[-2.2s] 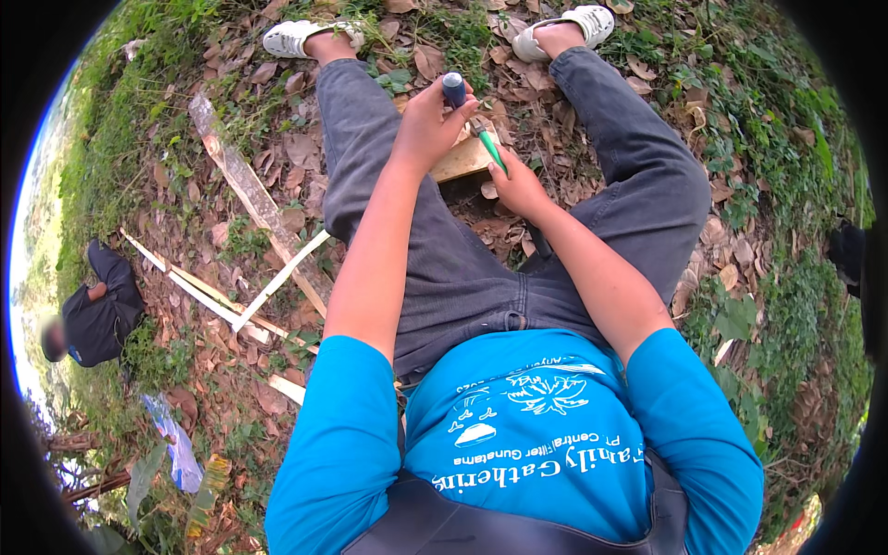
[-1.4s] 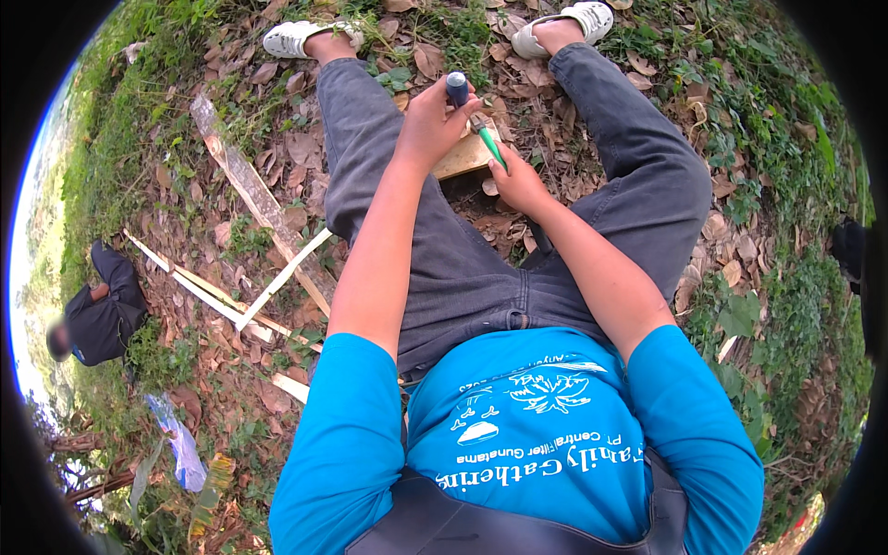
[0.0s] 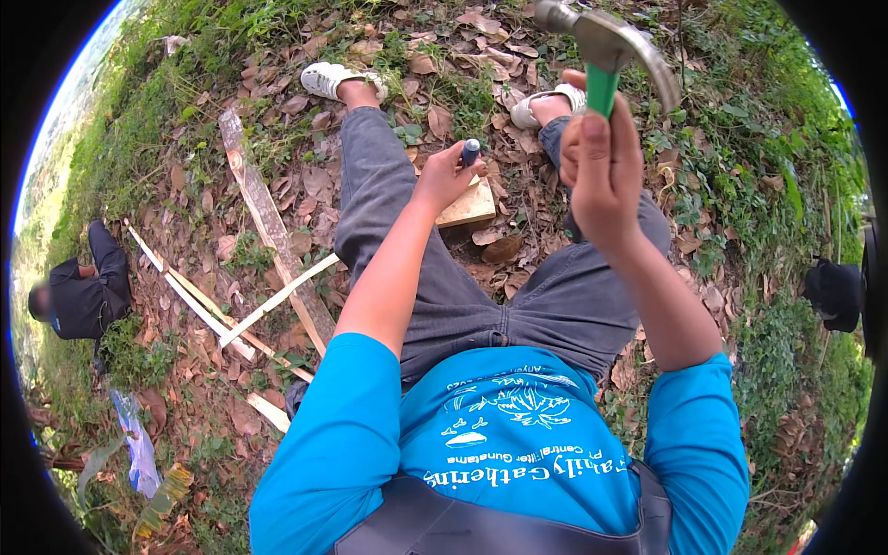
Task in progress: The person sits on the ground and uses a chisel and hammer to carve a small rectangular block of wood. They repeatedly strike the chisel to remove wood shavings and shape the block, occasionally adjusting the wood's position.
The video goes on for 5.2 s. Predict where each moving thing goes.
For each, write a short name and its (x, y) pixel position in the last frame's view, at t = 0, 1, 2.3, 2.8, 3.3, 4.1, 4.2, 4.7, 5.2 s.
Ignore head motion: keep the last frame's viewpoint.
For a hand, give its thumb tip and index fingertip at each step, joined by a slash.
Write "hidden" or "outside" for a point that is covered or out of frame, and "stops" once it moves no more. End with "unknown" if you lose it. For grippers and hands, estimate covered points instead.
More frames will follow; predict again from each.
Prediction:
green-handled claw hammer: (599, 100) (491, 193) (485, 210) (488, 210) (488, 211) (487, 210) (488, 209) (563, 99) (558, 89)
right hand: (554, 127)/(541, 95) (487, 201)/(490, 206) (482, 222)/(488, 220) (481, 221)/(487, 221) (482, 221)/(488, 221) (482, 221)/(488, 221) (483, 220)/(489, 221) (562, 110)/(536, 104) (546, 106)/(526, 101)

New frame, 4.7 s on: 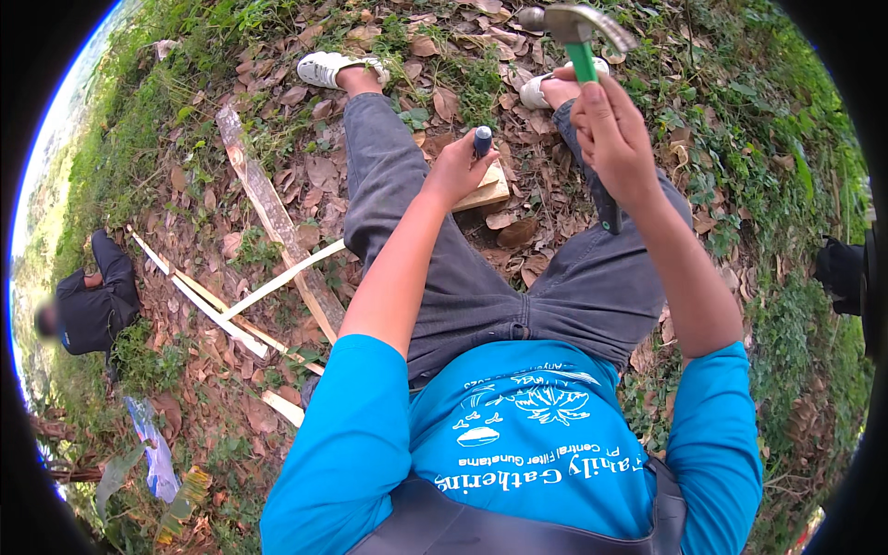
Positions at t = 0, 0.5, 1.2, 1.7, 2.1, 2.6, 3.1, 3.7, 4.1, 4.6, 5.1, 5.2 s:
green-handled claw hammer: (586, 75) (584, 64) (547, 68) (521, 136) (505, 192) (513, 200) (569, 162) (587, 159) (581, 162) (572, 164) stops
blue-handled chisel: (480, 146) (479, 145) (475, 140) (483, 145) (476, 129) (446, 98) (528, 170) (544, 168) (537, 173) (528, 174) (525, 177) (522, 180)
long thin wooden strip: (297, 269) (297, 269) (297, 269) (297, 269) (297, 269) (297, 269) (297, 269) (300, 278) (307, 281) (305, 286) stops
left hand: (497, 154)/(485, 144) (494, 156)/(481, 147) (492, 149)/(481, 143) (501, 154)/(491, 147) (490, 142)/(481, 136) (429, 77)/(428, 83) (519, 189)/(518, 138) (462, 197)/(456, 175) (471, 195)/(460, 169) (464, 191)/(459, 168) (476, 191)/(464, 177) (479, 194)/(470, 178)
right hand: (585, 86)/(556, 79) (571, 81)/(549, 76) (529, 89)/(528, 96) (515, 148)/(521, 152) (499, 205)/(500, 208) (502, 210)/(498, 218) (528, 166)/(547, 156) (547, 161)/(565, 156) (541, 168)/(561, 160) (532, 170)/(554, 160) stops

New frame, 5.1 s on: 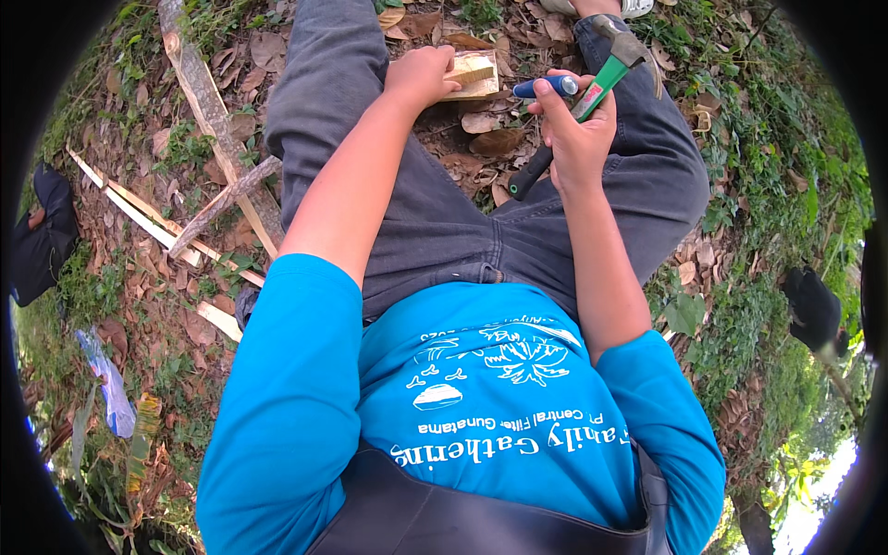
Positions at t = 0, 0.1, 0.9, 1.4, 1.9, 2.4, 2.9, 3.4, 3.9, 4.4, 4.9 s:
green-handled claw hammer: (594, 94) (591, 94) (574, 40) (568, 46) (563, 26) (555, 24) (549, 24) (549, 18) (545, 23) (545, 26) (540, 33)
blue-handled chisel: (530, 89) (525, 92) (507, 34) (501, 44) (503, 33) (497, 32) stops
left hand: (455, 85)/(443, 67) (458, 89)/(450, 69) (451, 77)/(442, 64) (454, 84)/(445, 70) (482, 49)/(499, 30) (475, 49)/(488, 42) (468, 51)/(484, 42) (468, 48)/(483, 41) (468, 49)/(482, 43) (468, 49)/(482, 43) (478, 48)/(495, 26)
right hand: (540, 86)/(569, 82) (536, 87)/(566, 83) (513, 35)/(539, 24) (511, 49)/(541, 36) (512, 25)/(535, 10) (493, 20)/(529, 6) (487, 22)/(520, 7) (486, 22)/(520, 8) (485, 26)/(517, 11) (485, 29)/(517, 14) (482, 34)/(513, 19)

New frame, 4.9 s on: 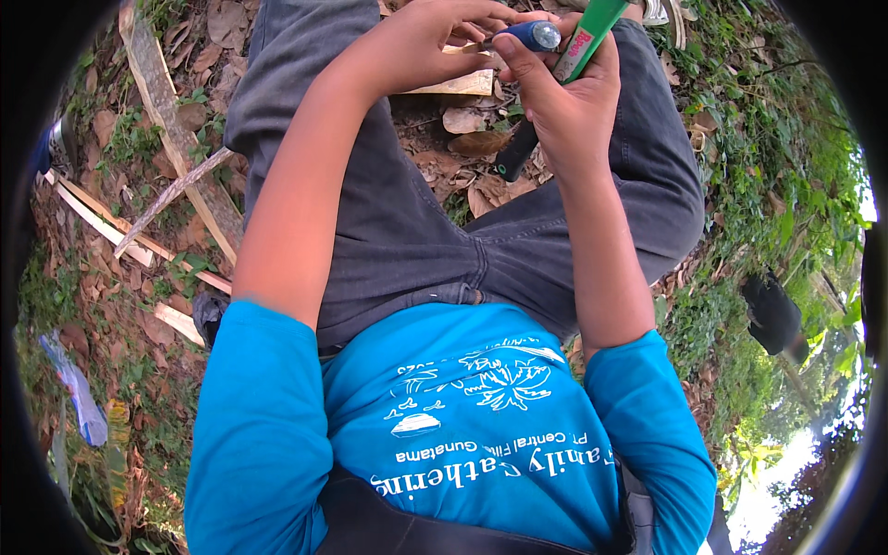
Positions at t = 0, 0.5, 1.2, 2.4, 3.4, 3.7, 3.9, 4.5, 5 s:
green-handled claw hammer: (577, 53) (569, 54) (625, 110) (632, 68) (483, 64) (482, 65) (482, 65) (483, 66) (497, 66)
blue-handled chisel: (513, 36) (488, 23) (501, 16) (483, 8) outside (492, 8) stops
left hand: (488, 47)/(513, 23) (489, 47)/(493, 24) (504, 42)/(501, 20) (486, 34)/(486, 15) (487, 24)/(482, 9) (499, 34)/(494, 16) (500, 33)/(491, 15) (498, 31)/(491, 12) (492, 34)/(484, 15)
right hand: (504, 39)/(547, 27) (537, 48)/(540, 16) (627, 125)/(640, 67) (615, 69)/(612, 36) (475, 75)/(480, 57) (473, 75)/(479, 56) unknown

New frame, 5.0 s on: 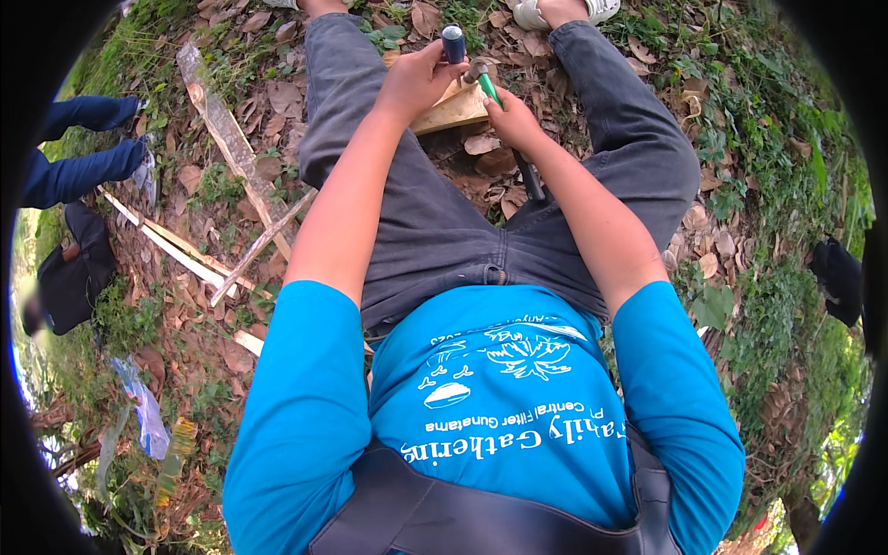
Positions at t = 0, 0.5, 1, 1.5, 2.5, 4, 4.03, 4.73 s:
green-handled claw hammer: (493, 96) (540, 29) (529, 36) outside (483, 96) (557, 84) (559, 83) (563, 72)
blue-handled chisel: (455, 50) (461, 49) (463, 48) (461, 55) (435, 28) (512, 98) (513, 98) (510, 82)
left hand: (466, 67)/(457, 56) (467, 67)/(459, 54) (471, 64)/(460, 52) (468, 73)/(458, 59) (445, 40)/(439, 33) (441, 112)/(432, 85) (439, 110)/(432, 85) (439, 102)/(433, 94)
right hand: (484, 101)/(484, 92) (526, 47)/(518, 14) (524, 51)/(516, 25) outside (476, 108)/(487, 107) (519, 84)/(523, 82) (521, 84)/(525, 81) (519, 69)/(524, 64)

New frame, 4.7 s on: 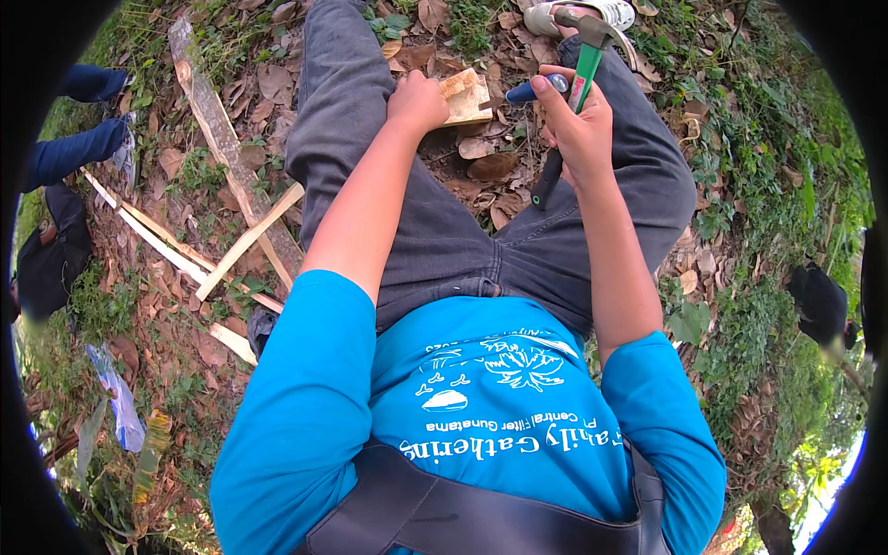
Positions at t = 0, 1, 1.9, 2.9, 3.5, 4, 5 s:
green-handled claw hammer: (579, 90) (532, 50) stops
blue-handled chisel: (522, 93) (480, 62) (477, 62) (478, 61) (477, 62) (476, 62) (485, 64)
left hand: (437, 100)/(431, 90) (449, 110)/(437, 83) (449, 109)/(437, 82) (449, 109)/(437, 83) (449, 108)/(437, 82) (456, 106)/(444, 78) (469, 87)/(461, 80)
right hand: (535, 81)/(539, 75) (482, 47)/(489, 36) stops

